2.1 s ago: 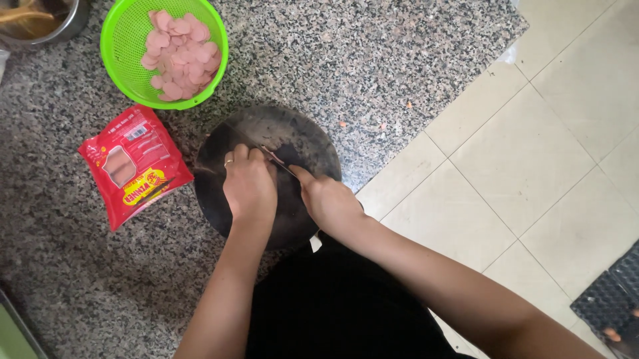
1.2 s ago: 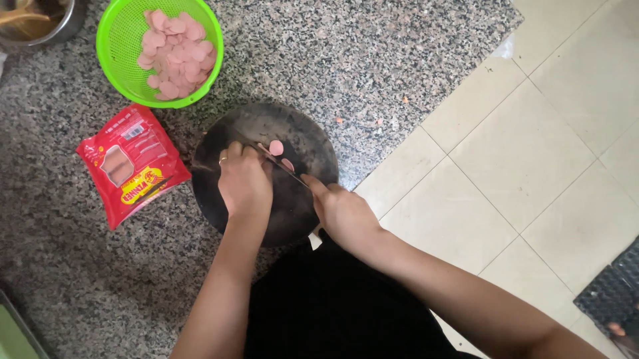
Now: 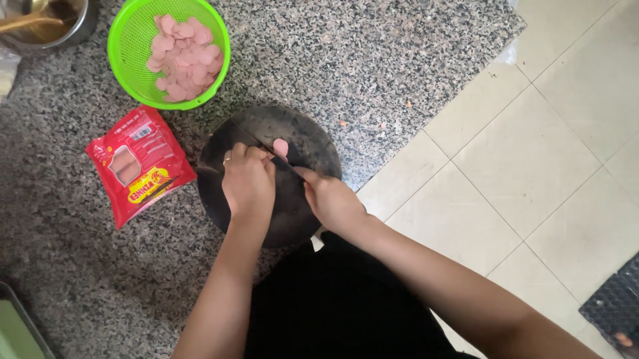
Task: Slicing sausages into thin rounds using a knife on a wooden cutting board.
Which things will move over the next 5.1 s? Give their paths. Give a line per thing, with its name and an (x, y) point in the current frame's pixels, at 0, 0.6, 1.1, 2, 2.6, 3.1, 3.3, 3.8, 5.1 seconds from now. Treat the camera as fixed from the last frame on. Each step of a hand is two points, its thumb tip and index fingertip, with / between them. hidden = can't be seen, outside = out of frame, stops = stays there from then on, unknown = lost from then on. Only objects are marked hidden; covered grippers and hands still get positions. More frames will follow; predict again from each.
kitchen knife: (278, 159) (281, 165) (274, 158) (279, 160) (277, 159) (263, 148) (267, 150) (280, 165) (279, 165)
right hand: (306, 186)/(299, 174) (321, 201)/(309, 181) (305, 186)/(295, 170) (313, 195)/(303, 178) (308, 189)/(298, 171) (287, 174)/(279, 160) (297, 180)/(288, 166) (315, 198)/(305, 180) (314, 198)/(301, 178)

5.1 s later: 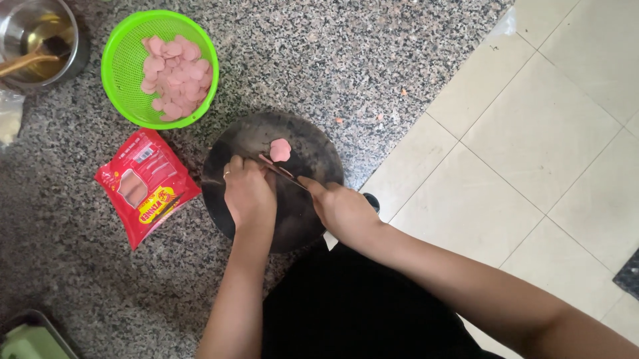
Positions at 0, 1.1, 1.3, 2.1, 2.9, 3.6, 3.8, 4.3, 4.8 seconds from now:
kitchen knife: (278, 172) (270, 163) (277, 161) (272, 169) (271, 170) (268, 168) (261, 164) (276, 165) (276, 174)
right hand: (317, 199)/(301, 181) (299, 183)/(288, 169) (311, 186)/(301, 171) (306, 193)/(293, 177) (310, 195)/(294, 177) (302, 190)/(290, 175) (290, 185)/(279, 170) (309, 189)/(296, 172) (320, 202)/(306, 185)

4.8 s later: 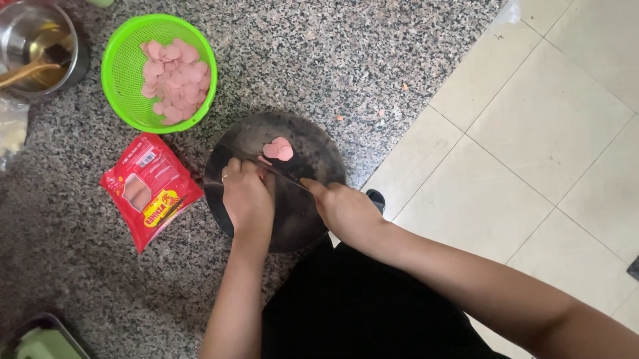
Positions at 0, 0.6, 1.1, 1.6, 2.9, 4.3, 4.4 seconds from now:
kitchen knife: (277, 173) (266, 169) (264, 165) (274, 174) (274, 172) (268, 168) (274, 170)
right hand: (321, 200)/(307, 182) (303, 190)/(289, 175) (299, 186)/(284, 170) (318, 199)/(303, 181) (313, 197)/(299, 181) (301, 189)/(289, 176) (306, 192)/(293, 178)

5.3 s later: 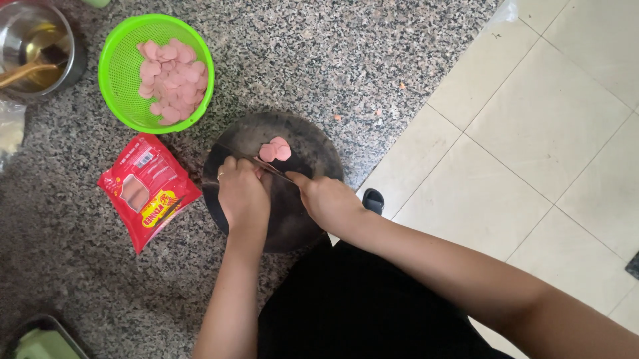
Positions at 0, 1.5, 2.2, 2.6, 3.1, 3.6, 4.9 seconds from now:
kitchen knife: (268, 168) (268, 171) (255, 163) (261, 164) (271, 171) (264, 168) (270, 174)
right hand: (306, 191)/(290, 176) (311, 194)/(296, 178) (285, 180)/(271, 166) (295, 186)/(281, 172) (314, 194)/(297, 176) (303, 190)/(289, 176) (312, 198)/(296, 180)

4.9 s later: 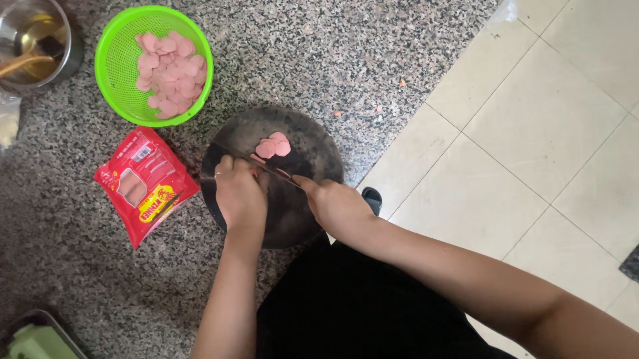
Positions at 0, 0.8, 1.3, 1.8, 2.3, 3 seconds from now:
kitchen knife: (270, 170) (257, 162) (269, 166) (268, 170) (263, 166) (262, 165)
right hand: (313, 195)/(296, 176) (288, 181)/(275, 168) (303, 188)/(289, 173) (313, 196)/(296, 178) (303, 190)/(289, 175) (290, 184)/(279, 171)

